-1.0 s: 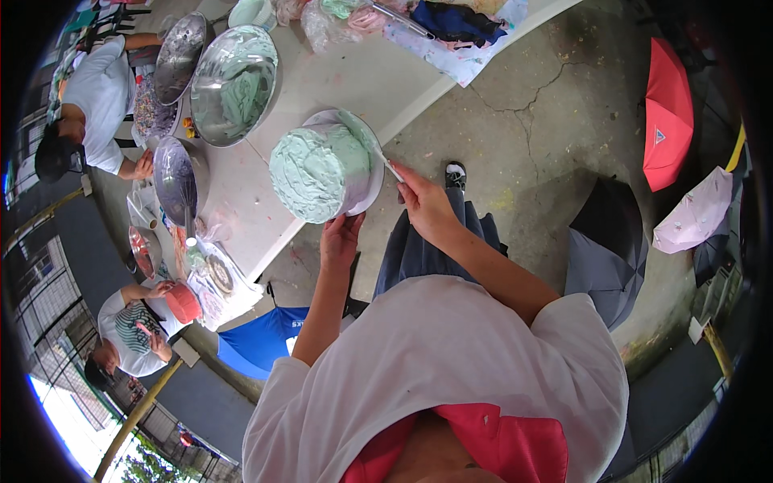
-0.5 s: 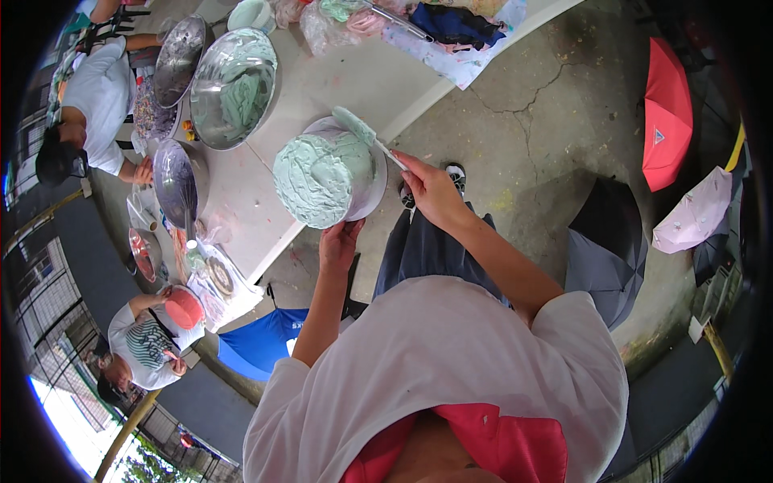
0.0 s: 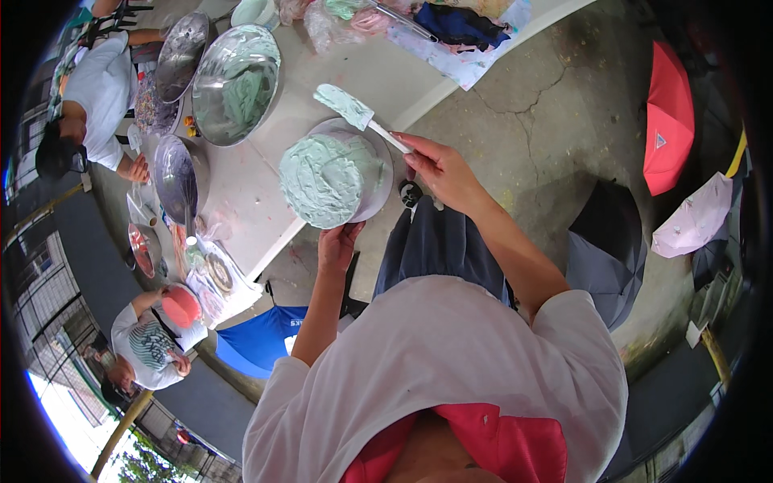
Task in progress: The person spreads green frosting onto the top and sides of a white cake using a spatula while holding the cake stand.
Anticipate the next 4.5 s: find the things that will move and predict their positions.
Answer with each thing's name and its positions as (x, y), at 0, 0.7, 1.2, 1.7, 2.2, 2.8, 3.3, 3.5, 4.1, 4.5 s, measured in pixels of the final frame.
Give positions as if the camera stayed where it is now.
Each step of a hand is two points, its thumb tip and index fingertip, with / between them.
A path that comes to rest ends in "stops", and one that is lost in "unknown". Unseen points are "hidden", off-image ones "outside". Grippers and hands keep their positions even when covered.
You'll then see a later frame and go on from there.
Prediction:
green frosted cake on white stand: (332, 176) (342, 164) (345, 168) (343, 170) (344, 172) (339, 175) (338, 175) (338, 174) (334, 173) (329, 175)
white spatula: (360, 117) (358, 181) (364, 194) (360, 161) (353, 136) (356, 123) (369, 143) (379, 148) (330, 136) (322, 144)
right hand: (406, 160)/(392, 139) (423, 189)/(408, 179) (420, 191)/(408, 186) (417, 162)/(406, 155) (410, 139)/(400, 131) (399, 148)/(393, 143) (411, 166)/(404, 169) (429, 168)/(422, 172) (390, 157)/(373, 140) (385, 153)/(365, 140)

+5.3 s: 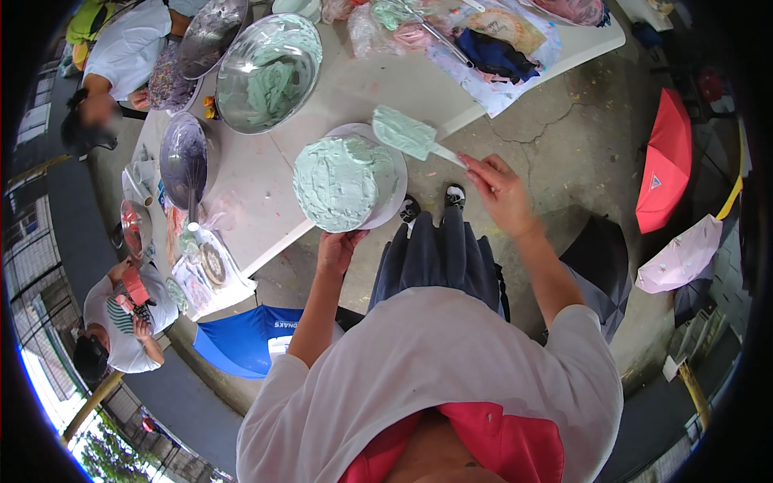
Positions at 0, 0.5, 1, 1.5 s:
white spatula: (420, 141) (367, 189) (392, 146) (391, 168)
right hand: (469, 178)/(461, 157) (429, 205)/(414, 192) (441, 177)/(434, 162) (423, 207)/(418, 192)

